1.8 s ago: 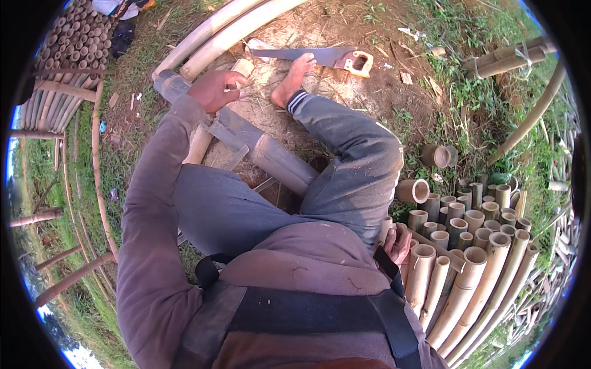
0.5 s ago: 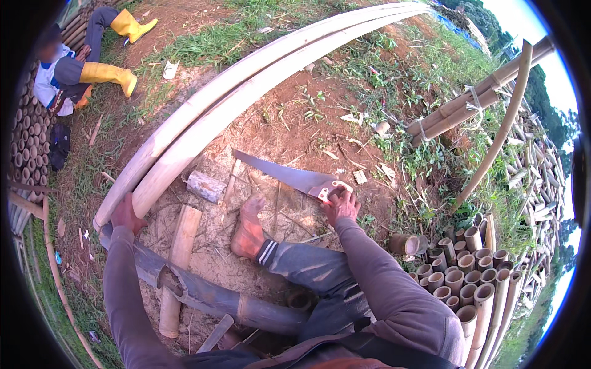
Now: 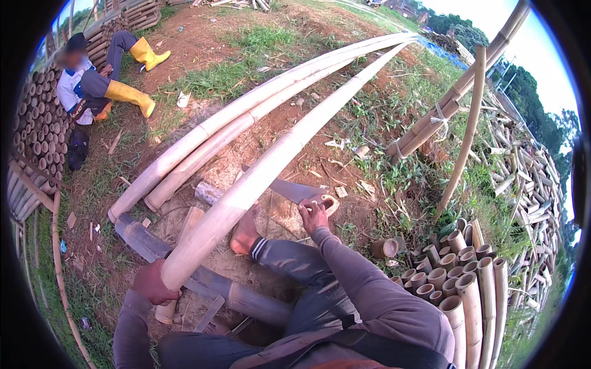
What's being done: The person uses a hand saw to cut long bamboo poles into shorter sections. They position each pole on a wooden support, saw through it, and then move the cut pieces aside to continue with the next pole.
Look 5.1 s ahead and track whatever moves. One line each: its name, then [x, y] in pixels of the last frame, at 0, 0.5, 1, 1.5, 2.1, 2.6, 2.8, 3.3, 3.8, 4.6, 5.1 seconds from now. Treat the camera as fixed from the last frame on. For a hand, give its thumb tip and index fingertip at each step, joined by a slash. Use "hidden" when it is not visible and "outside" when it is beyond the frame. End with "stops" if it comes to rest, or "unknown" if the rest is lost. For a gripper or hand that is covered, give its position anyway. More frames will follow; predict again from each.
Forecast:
long pale bamboo pole: [277, 157] [259, 201] [232, 198] [150, 307] [140, 319] [132, 328] stops
left hand: [179, 295]/[165, 266] [150, 356]/[133, 328] [181, 292]/[170, 252] outside/[110, 352] [160, 336]/[132, 323] [166, 354]/outside [176, 359]/[185, 365] outside/[158, 367] outside/[137, 361] [118, 368]/[119, 365] [114, 367]/[116, 363]
right hand: [299, 207]/[308, 203] [281, 169]/[265, 173] [186, 300]/[186, 301] [255, 173]/[246, 175] [213, 308]/[200, 296] [220, 298]/[207, 292] [226, 304]/[210, 297] [242, 325]/[224, 319] [205, 317]/[201, 309] [164, 320]/[162, 310] [156, 320]/[156, 311]

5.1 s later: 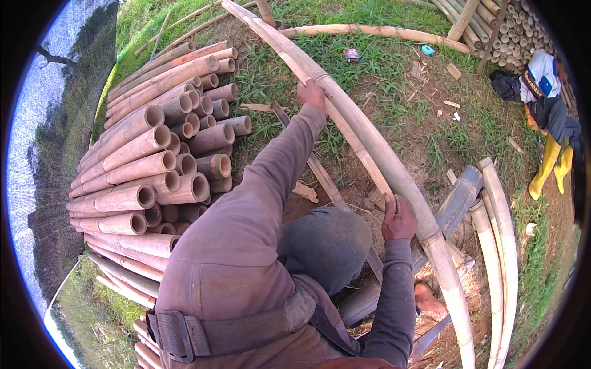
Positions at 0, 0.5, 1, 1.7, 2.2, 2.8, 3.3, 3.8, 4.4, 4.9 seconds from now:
hand saw with orange handle: [428, 338] [428, 338] [428, 338] [428, 334] [420, 338] outside [379, 340] [378, 338] [376, 339] [379, 335]
long pale bamboo pole: [390, 164] [403, 181] [409, 190] [438, 259] [448, 286] stops
long thin bamboo measuring strip: [323, 103] [339, 111] [360, 112] [415, 194] [438, 235] [432, 234] [422, 223] stops
left hand: [305, 77]/[311, 81] [306, 77]/[303, 79] [362, 159]/[392, 145] [400, 221]/[429, 215] [415, 248]/[443, 241] [422, 260]/[449, 248] stops
right hand: [387, 197]/[394, 198] [395, 194]/[403, 194] [403, 189]/[411, 189] [407, 352]/[408, 356] [393, 349]/[398, 354] outside [336, 365]/[352, 366] [334, 364]/[350, 365] stops

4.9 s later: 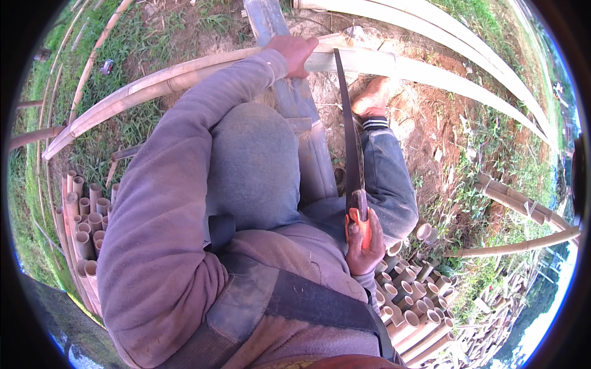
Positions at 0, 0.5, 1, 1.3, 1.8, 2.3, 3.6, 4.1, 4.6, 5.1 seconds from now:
hand saw with orange handle: [354, 164] [353, 162] [368, 179] [406, 126] [348, 107] [344, 107] [345, 92] [333, 92] [337, 121] [337, 137]
long pale bamboo pole: [349, 61] [347, 60] [346, 62] [344, 60] [329, 60] [324, 59] [320, 56] [319, 57] stops
long thin bamboo measuring strip: [192, 66] [191, 65] [191, 67] [203, 122] stops
left hand: [303, 73]/[306, 48] [302, 72]/[307, 47] [303, 73]/[308, 48] [290, 99]/[307, 78] [264, 79]/[258, 50] [263, 79]/[257, 52] [233, 81]/[233, 50] stops
right hand: [357, 226]/[371, 211] [356, 224]/[372, 209] [372, 249]/[389, 231] [374, 199]/[407, 178] [351, 171]/[373, 156] [352, 173]/[372, 158] [348, 141]/[366, 125] [355, 147]/[367, 132] [356, 167]/[369, 151] [351, 183]/[364, 166]

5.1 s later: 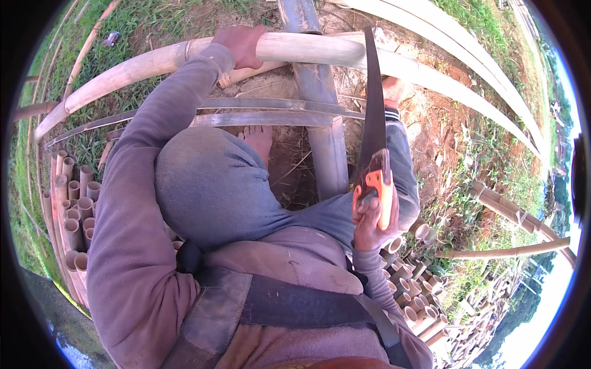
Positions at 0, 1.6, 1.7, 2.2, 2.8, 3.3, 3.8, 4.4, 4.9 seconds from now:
hand saw with orange handle: [375, 134] [386, 61] [381, 95] [383, 65] [380, 74] [383, 57] [380, 52] [379, 62] [376, 73]
right hand: [376, 180]/[388, 165] [386, 111]/[386, 113] [382, 141]/[383, 140] [385, 103]/[385, 106] [384, 114]/[383, 119] [388, 91]/[388, 94] [390, 79]/[390, 83] [386, 97]/[386, 100] [380, 118]/[381, 121]

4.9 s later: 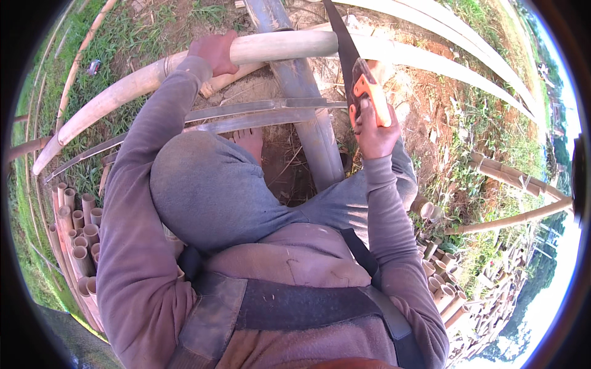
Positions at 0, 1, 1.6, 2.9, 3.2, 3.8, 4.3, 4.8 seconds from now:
hand saw with orange handle: [350, 59] [361, 112] [367, 138] [355, 64] [367, 121] [360, 129] [359, 127] [353, 107]
long pale bamboo pole: [323, 43] [324, 58] [358, 62] [362, 63] [352, 57] [322, 55] stops
left hand: [232, 66]/[233, 40] [235, 81]/[237, 53] [236, 85]/[236, 55] [239, 83]/[240, 53] [232, 81]/[234, 51] [231, 81]/[233, 53] [234, 79]/[238, 47] [233, 78]/[240, 49]
right hand: [362, 103]/[363, 106] [371, 173]/[378, 167] [367, 195]/[376, 187] [359, 101]/[368, 101] [365, 176]/[376, 169] [374, 184]/[376, 179] [370, 190]/[373, 185] [365, 165]/[368, 162]

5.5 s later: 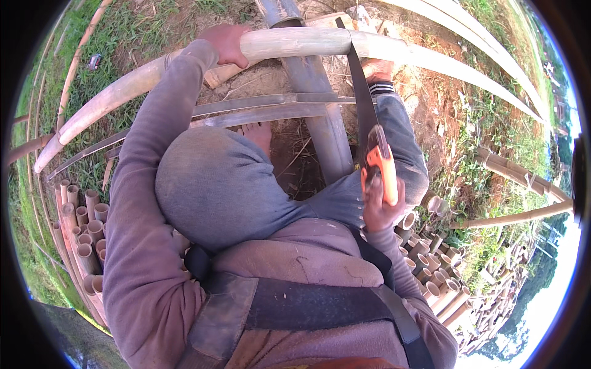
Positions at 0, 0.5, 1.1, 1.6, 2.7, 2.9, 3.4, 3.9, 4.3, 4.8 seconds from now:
hand saw with orange handle: [368, 118] [371, 131] [367, 112] [361, 46] [361, 46] [367, 94] [356, 53] [359, 58] [362, 94] [362, 68]
long pale bamboo pole: [332, 42] [334, 42] [335, 42] [338, 40] [340, 39] [330, 37] [333, 47] [331, 47] [332, 68] [336, 58]
left hand: [240, 65]/[247, 37] [241, 64]/[247, 37] [241, 64]/[248, 35] [240, 61]/[239, 31] [242, 59]/[242, 30] [231, 63]/[231, 33] [233, 72]/[234, 43] [238, 73]/[246, 39] [242, 90]/[252, 55] [244, 87]/[253, 53]
right hand: [375, 178]/[379, 174] [380, 188]/[384, 186] [380, 163]/[383, 161] [377, 72]/[378, 70] [375, 62]/[376, 64] [391, 152]/[392, 144] [366, 85]/[371, 85] [364, 92]/[367, 96] [371, 139]/[375, 141] [367, 100]/[369, 105]

